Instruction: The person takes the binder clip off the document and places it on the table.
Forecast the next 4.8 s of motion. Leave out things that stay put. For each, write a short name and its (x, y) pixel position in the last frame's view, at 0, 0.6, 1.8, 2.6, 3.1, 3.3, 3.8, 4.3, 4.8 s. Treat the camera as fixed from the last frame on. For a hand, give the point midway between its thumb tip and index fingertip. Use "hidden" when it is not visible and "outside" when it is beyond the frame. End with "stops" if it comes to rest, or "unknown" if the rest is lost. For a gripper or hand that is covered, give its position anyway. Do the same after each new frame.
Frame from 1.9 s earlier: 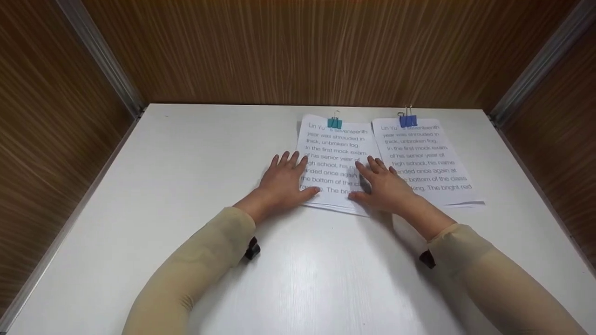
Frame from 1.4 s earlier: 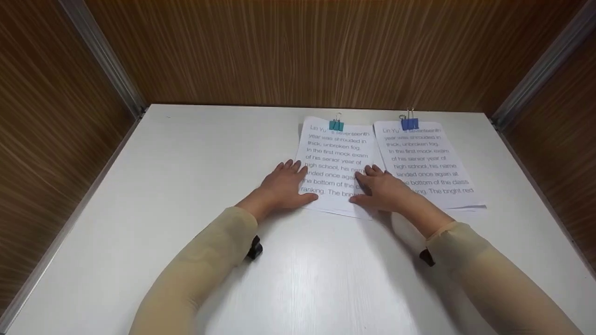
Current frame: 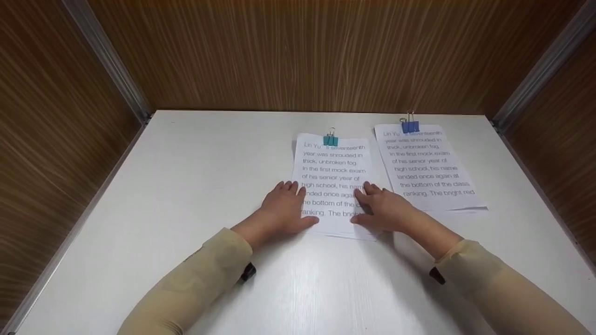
stack of printed pages: (332, 184) (330, 196) (328, 215) stops
teal binder clip: (331, 140) (327, 150) (323, 163) stops
right hand: (358, 202) (358, 217) (359, 235) (363, 216) (374, 167) (371, 160) (362, 161) stops

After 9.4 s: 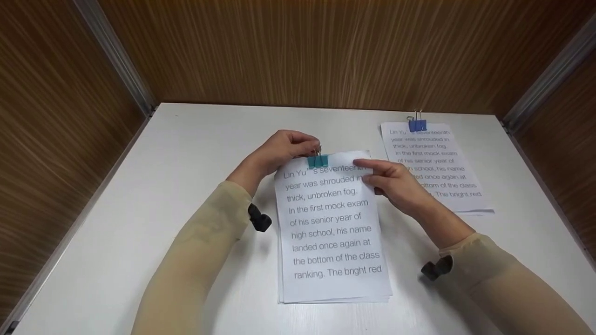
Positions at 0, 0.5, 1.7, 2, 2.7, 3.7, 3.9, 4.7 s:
teal binder clip: (318, 161) (316, 162) (300, 147) (271, 151) (229, 171) (219, 180) (217, 182) (212, 179)
left hand: (325, 143) (326, 146) (306, 132) (278, 136) (235, 157) (226, 165) (224, 164) (220, 160)

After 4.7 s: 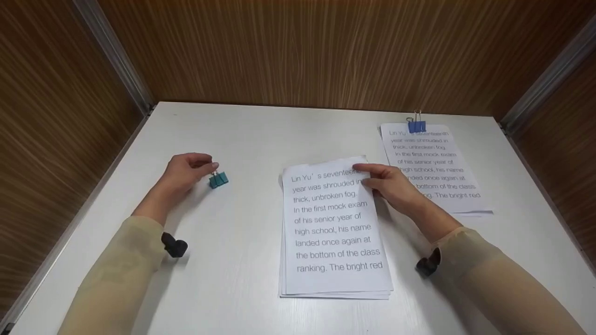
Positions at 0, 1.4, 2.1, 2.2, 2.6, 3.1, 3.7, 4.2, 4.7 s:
stack of printed pages: (332, 225) (331, 228) (315, 212) (312, 209) (300, 198) (288, 189) (278, 183) (273, 179) (273, 179)
left hand: (221, 160) (311, 234) (298, 216) (295, 213) (284, 203) (272, 194) (264, 186) unknown
right hand: (362, 172) (369, 241) (351, 223) (348, 220) (334, 209) (321, 200) (309, 192) (306, 188) (322, 179)

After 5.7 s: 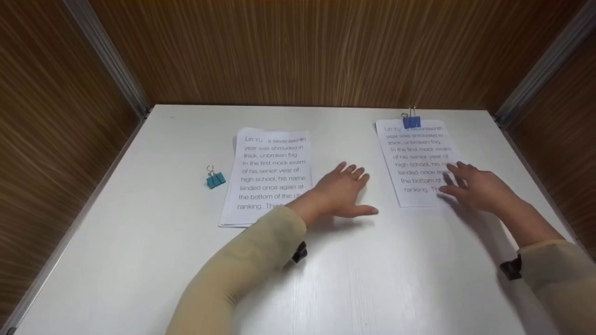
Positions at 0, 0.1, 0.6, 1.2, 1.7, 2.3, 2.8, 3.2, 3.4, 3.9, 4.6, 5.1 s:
printed document with blue binder clip: (425, 162) (425, 162) (425, 163) (424, 164) (413, 167) (397, 176) (380, 180) (369, 184) (365, 186) (360, 190) stops
left hand: (377, 190) (386, 194) (411, 207) (411, 213) (399, 217) (378, 227) (359, 233) (347, 239) unknown
right hand: (448, 175) (452, 179) (458, 186) (458, 186) (449, 191) (429, 201) (413, 206) (402, 213) (399, 214) (395, 221) unknown

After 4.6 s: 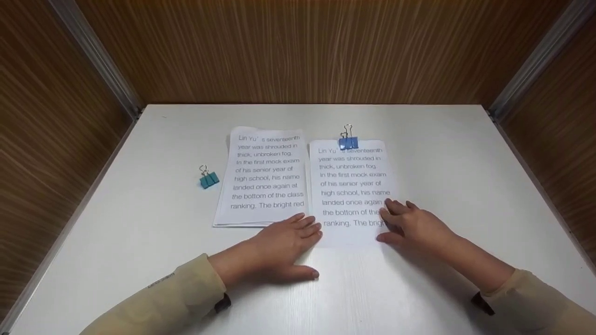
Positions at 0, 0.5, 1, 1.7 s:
left hand: (326, 250) (328, 246) (334, 205) (327, 150)

